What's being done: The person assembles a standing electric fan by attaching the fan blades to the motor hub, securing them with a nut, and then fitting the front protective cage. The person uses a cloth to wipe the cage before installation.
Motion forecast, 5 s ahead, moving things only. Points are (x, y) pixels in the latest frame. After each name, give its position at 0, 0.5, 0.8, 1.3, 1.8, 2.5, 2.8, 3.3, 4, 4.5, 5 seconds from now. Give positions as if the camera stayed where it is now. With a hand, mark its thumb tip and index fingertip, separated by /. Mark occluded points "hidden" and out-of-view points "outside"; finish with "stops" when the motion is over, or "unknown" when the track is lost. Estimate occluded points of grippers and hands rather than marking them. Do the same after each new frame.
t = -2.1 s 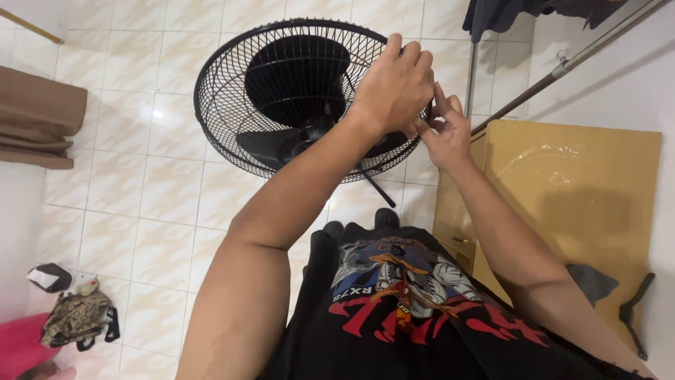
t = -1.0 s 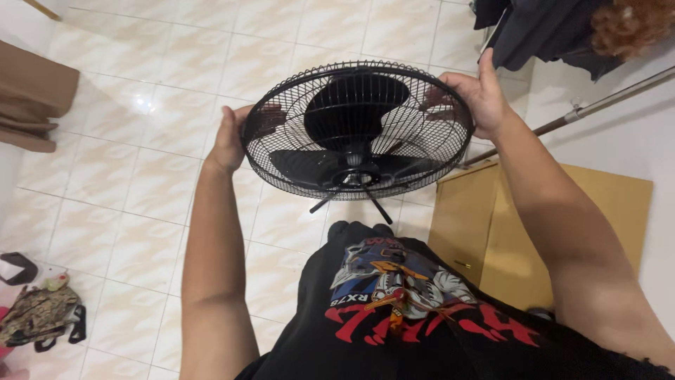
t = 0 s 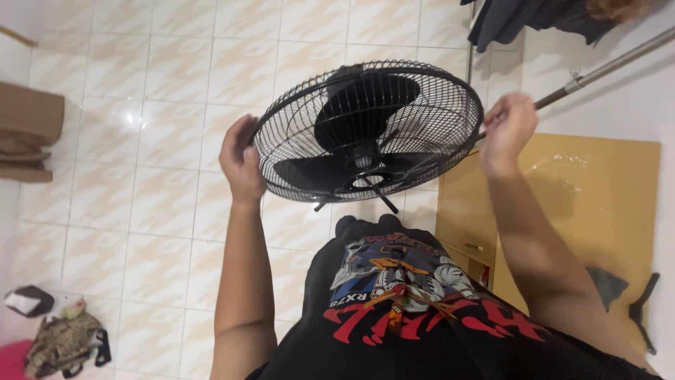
black standing fan with wire cage: (367, 132) (361, 130) (363, 132) (363, 126) (365, 124) (372, 127) (373, 126) (373, 126) (366, 122) (368, 122) (369, 117)
left hand: (253, 146)/(246, 115) (338, 140)/(298, 91) (338, 135)/(303, 95) (335, 127)/(301, 90) (371, 117)/(339, 68) (400, 100)/(378, 57) (403, 99)/(380, 55) (399, 100)/(381, 54) (392, 90)/(374, 47) (397, 90)/(380, 45) (402, 60)/(375, 30)
right hand: (515, 97)/(507, 99) (469, 114)/(468, 114) (471, 107)/(470, 114) (471, 101)/(472, 110) (472, 103)/(472, 113) (472, 105)/(472, 112) (474, 104)/(472, 111) (474, 103)/(471, 109) (420, 178)/(407, 174) (426, 165)/(409, 159) (432, 146)/(409, 147)

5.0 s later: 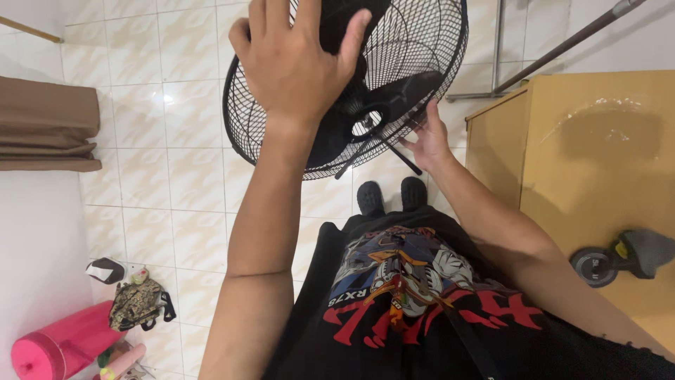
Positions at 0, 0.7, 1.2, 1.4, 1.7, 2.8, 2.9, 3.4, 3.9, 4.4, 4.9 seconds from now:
black standing fan with wire cage: (350, 78) (358, 75) (360, 74) (360, 75) (358, 77) (339, 83) (334, 80) (328, 84) (332, 85) (336, 85) (341, 85)
left hand: (359, 12)/outside (377, 13)/outside (379, 23)/outside (377, 19)/outside (374, 18)/outside (327, 15)/(319, 5) (273, 35)/(260, 10) (289, 92)/(232, 56) (290, 96)/(233, 60) (293, 98)/(234, 59) (295, 92)/(239, 54)
right hand: (435, 99)/(411, 101) (426, 122)/(416, 116) (418, 121)/(410, 116) (418, 125)/(410, 117) (417, 120)/(413, 118) (356, 111)/(357, 130) (362, 109)/(356, 121) (372, 108)/(363, 120) (370, 110)/(365, 122) (371, 112)/(365, 125) (376, 113)/(371, 124)

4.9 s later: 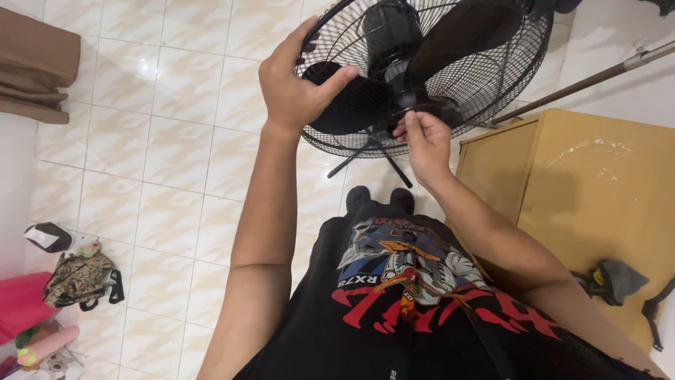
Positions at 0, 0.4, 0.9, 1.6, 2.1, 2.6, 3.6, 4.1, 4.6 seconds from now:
black standing fan with wire cage: (422, 63) (421, 64) (428, 69) (608, 2) (608, 2) (608, 2) (608, 2) (608, 2) (666, 66)
round black fan center cap: (578, 283) (578, 283) (578, 283) (578, 283) (578, 283) outside outside outside outside
left hand: (360, 68)/(316, 17) (363, 71)/(318, 19) (392, 110)/(387, 102) (517, 207)/(544, 173) (566, 201)/(587, 162) (554, 202)/(564, 165) (576, 147)/(582, 128) (573, 129)/(574, 115) (615, 58)/(572, 19)
right hand: (412, 114)/(403, 124) (415, 112)/(407, 122) (420, 129)/(418, 129) (548, 195)/(552, 189) (590, 194)/(619, 193) (604, 192)/(656, 192) (644, 162)/(582, 125) (585, 134)/(613, 121) (596, 122)/(605, 120)

